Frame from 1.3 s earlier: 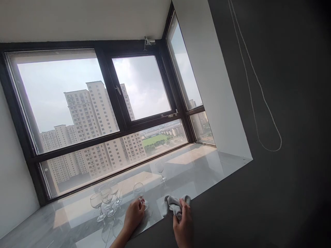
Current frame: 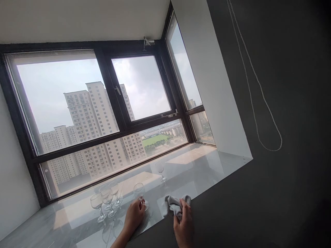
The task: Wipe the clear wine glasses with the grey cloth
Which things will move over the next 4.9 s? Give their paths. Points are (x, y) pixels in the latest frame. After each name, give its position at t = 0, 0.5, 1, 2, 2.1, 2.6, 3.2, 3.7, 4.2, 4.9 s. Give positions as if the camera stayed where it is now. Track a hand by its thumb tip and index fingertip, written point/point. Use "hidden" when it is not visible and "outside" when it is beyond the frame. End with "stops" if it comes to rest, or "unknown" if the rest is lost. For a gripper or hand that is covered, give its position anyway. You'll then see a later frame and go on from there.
clear wine glass: (140, 194) (140, 193) (140, 194) (140, 194) (140, 194) (140, 194) (140, 194) (140, 194) (140, 194) (160, 182)
left hand: (142, 203)/(144, 206) (143, 203)/(144, 206) (143, 203)/(144, 206) (143, 203)/(144, 205) (143, 203)/(144, 205) (142, 203)/(144, 206) (143, 203)/(144, 206) (142, 203)/(144, 206) (143, 202)/(144, 205) (163, 190)/(164, 193)

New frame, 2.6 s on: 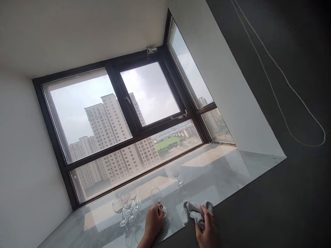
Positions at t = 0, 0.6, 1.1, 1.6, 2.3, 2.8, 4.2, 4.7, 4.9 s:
clear wine glass: (157, 199) (158, 199) (157, 198) (158, 199) (177, 186) (180, 180) stops
clear wine glass: (128, 206) (128, 206) (128, 206) (128, 206) (128, 206) (128, 206) (130, 210) (133, 206) (148, 201)
left hand: (161, 209)/(163, 211) (161, 208)/(163, 211) (161, 208)/(163, 211) (162, 208)/(163, 210) (181, 194)/(182, 198) (184, 188)/(184, 191) (134, 213)/(131, 221) (138, 207)/(138, 215) (153, 204)/(153, 212)

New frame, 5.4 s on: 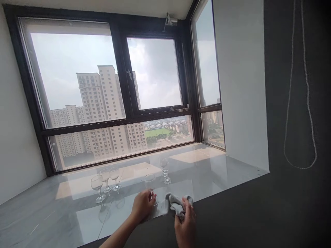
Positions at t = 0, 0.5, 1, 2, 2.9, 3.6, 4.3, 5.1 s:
left hand: (154, 195)/(152, 200) (155, 198)/(152, 198) (154, 196)/(153, 195) stops

